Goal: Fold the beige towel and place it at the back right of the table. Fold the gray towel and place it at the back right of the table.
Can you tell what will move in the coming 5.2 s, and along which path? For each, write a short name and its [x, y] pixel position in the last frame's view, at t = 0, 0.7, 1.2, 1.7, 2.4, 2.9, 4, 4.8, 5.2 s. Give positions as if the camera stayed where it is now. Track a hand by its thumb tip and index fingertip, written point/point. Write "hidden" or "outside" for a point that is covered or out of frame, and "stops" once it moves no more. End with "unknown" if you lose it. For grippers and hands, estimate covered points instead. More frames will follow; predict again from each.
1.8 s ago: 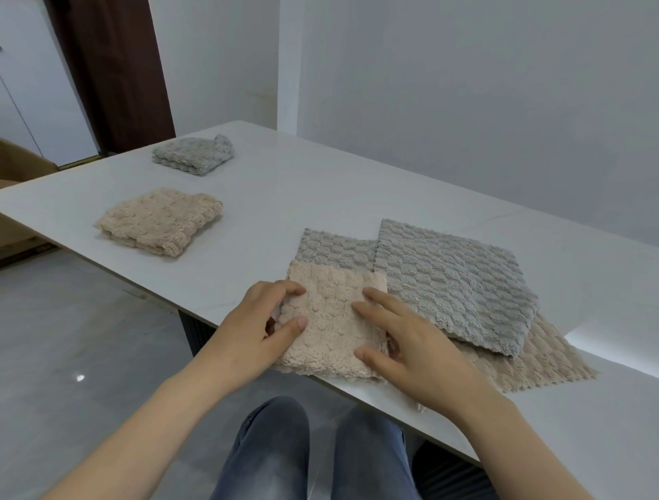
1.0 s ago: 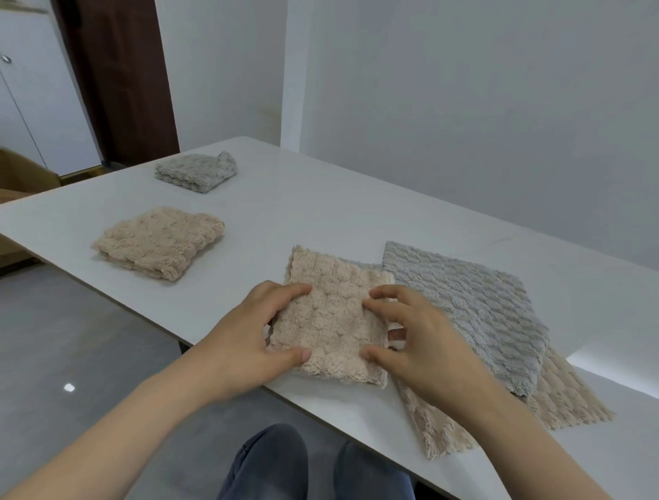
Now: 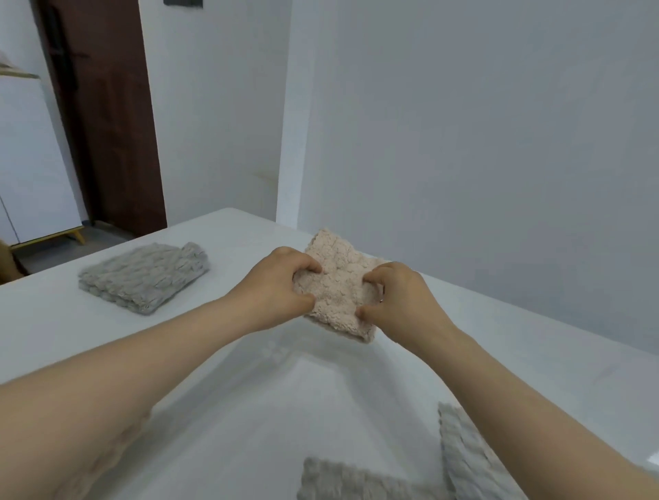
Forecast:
folded beige towel: [340, 286] [334, 257] [349, 260] [358, 262] stops
gray textured towel: [476, 464] [476, 464] [476, 464] [476, 464] [476, 464] [476, 464] [476, 464] [519, 481] [520, 482]
left hand: [312, 296]/[325, 265] [314, 253]/[317, 239] [330, 255]/[330, 251] [338, 257]/[337, 252] [336, 283]/[338, 268] [367, 388]/[368, 350] unknown
right hand: [364, 311]/[372, 293] [348, 264]/[356, 251] [363, 269]/[367, 257] [369, 274]/[375, 260] [376, 278]/[388, 259] [469, 404]/[460, 356] unknown

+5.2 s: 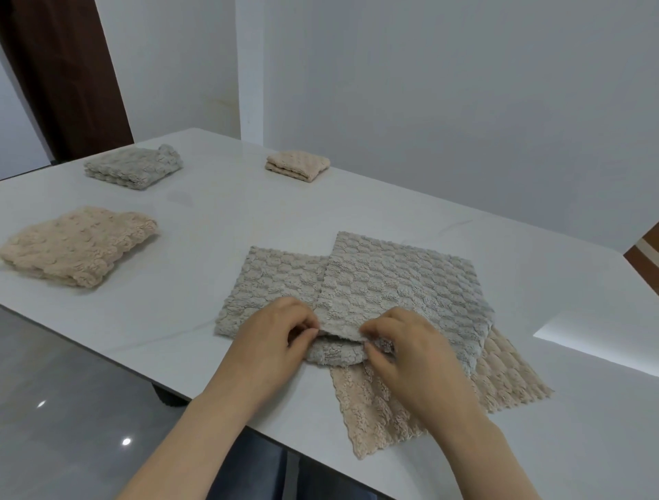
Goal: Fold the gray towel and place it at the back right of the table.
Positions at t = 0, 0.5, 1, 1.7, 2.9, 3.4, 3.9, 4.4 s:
gray textured towel: [404, 294] [392, 287] [377, 276] [346, 257] [342, 362] [332, 383] [330, 391] [331, 390]
left hand: [317, 329]/[320, 330] [297, 310]/[304, 315] [255, 249]/[264, 258] [121, 117]/[140, 128] [257, 245]/[258, 236] [275, 282]/[277, 273] [259, 312]/[255, 298] [256, 315]/[247, 297]
right hand: [364, 342]/[357, 333] [444, 347]/[430, 333] [469, 277]/[453, 285] [529, 184]/[522, 224] [382, 263]/[375, 264] [339, 306]/[332, 281] [320, 333]/[296, 304] [311, 338]/[310, 336]

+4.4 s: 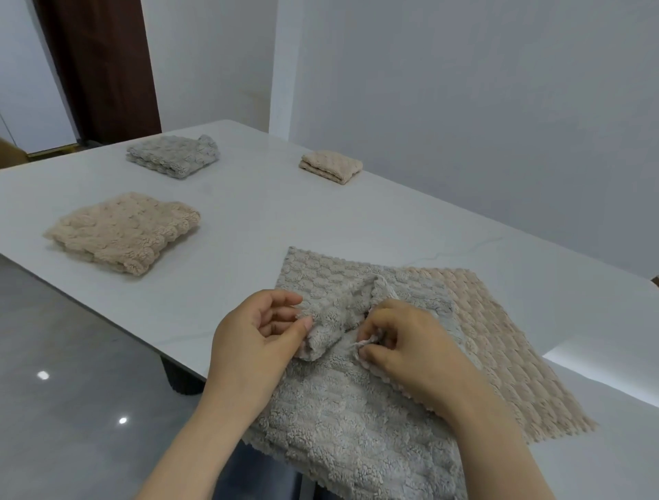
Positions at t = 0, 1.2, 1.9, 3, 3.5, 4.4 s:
gray textured towel: [352, 397] [364, 400] [365, 403] [324, 360] [321, 323] [335, 401]
left hand: [311, 321]/[303, 302] [338, 330]/[342, 327] [336, 326]/[342, 327] [256, 221]/[264, 229] [245, 140]/[255, 150] [346, 206]/[360, 226]
right hand: [360, 348]/[360, 346] [344, 325]/[346, 324] [342, 329]/[347, 328] [392, 250]/[393, 249] [428, 196]/[434, 189] [412, 270]/[398, 222]

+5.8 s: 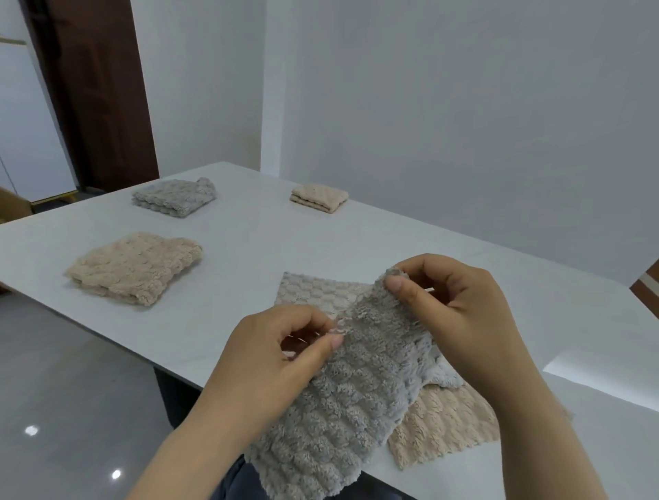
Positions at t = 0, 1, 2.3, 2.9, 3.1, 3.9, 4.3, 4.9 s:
gray textured towel: [345, 390] [372, 386] [369, 382] [367, 379] [362, 374] [361, 370] [361, 351] [352, 372]
left hand: [341, 336]/[339, 341] [315, 366]/[291, 392] [279, 375]/[276, 367] [271, 354]/[252, 373] [265, 333]/[259, 349] [288, 305]/[287, 314] [326, 293]/[329, 293] [337, 312]/[339, 306]
right hand: [387, 278]/[387, 289] [450, 275]/[447, 287] [462, 282]/[458, 289] [464, 288]/[458, 295] [464, 292]/[457, 299] [447, 294]/[447, 307] [388, 299]/[394, 306] [374, 316]/[357, 301]

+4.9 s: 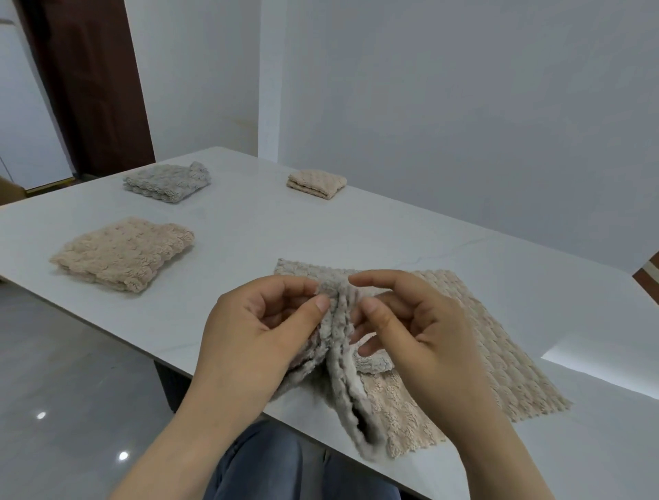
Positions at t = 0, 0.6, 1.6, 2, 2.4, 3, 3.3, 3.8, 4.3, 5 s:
gray textured towel: [340, 361] [325, 364] [311, 368] [307, 345] [309, 344] [307, 359] [306, 360] [312, 366] stops
left hand: [325, 299]/[327, 292] [318, 296]/[321, 292] [319, 290]/[318, 300] [293, 269]/[296, 279] [276, 270]/[281, 266] [267, 302]/[267, 309] [270, 301]/[268, 307] [287, 343]/[288, 330] [287, 355]/[293, 328] [283, 370]/[287, 323]
right hand: [364, 303]/[346, 288] [335, 305]/[354, 310] [343, 318]/[349, 308] [362, 326]/[366, 316] [359, 319]/[397, 339] [339, 387]/[342, 350] [339, 427]/[329, 389] [351, 424]/[331, 388] [347, 391]/[338, 352] [352, 370]/[358, 317]

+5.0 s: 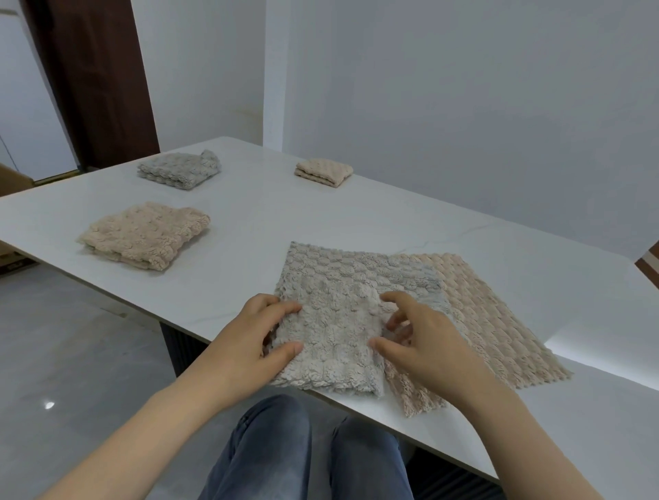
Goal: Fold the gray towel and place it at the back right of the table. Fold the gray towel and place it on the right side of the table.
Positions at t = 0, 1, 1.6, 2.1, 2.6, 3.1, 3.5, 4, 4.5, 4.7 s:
gray textured towel: [329, 335] [382, 275] [463, 229] [477, 220] [480, 218] [483, 215] [485, 216] stops
left hand: [304, 338]/[306, 296] [366, 275]/[370, 238] [449, 228]/[447, 209] [465, 215]/[463, 203] [465, 215]/[463, 207] [473, 217]/[464, 217] [472, 224]/[466, 223] [473, 222]/[468, 219] [473, 236]/[472, 222] [456, 246]/[456, 230]
right hand: [368, 338]/[373, 290] [414, 288]/[397, 263] [489, 240]/[475, 226] [497, 228]/[487, 214] [503, 223]/[493, 213] [492, 223]/[487, 214] [494, 228]/[491, 223] [505, 230]/[500, 220] [505, 244]/[496, 228] [486, 258]/[476, 240]

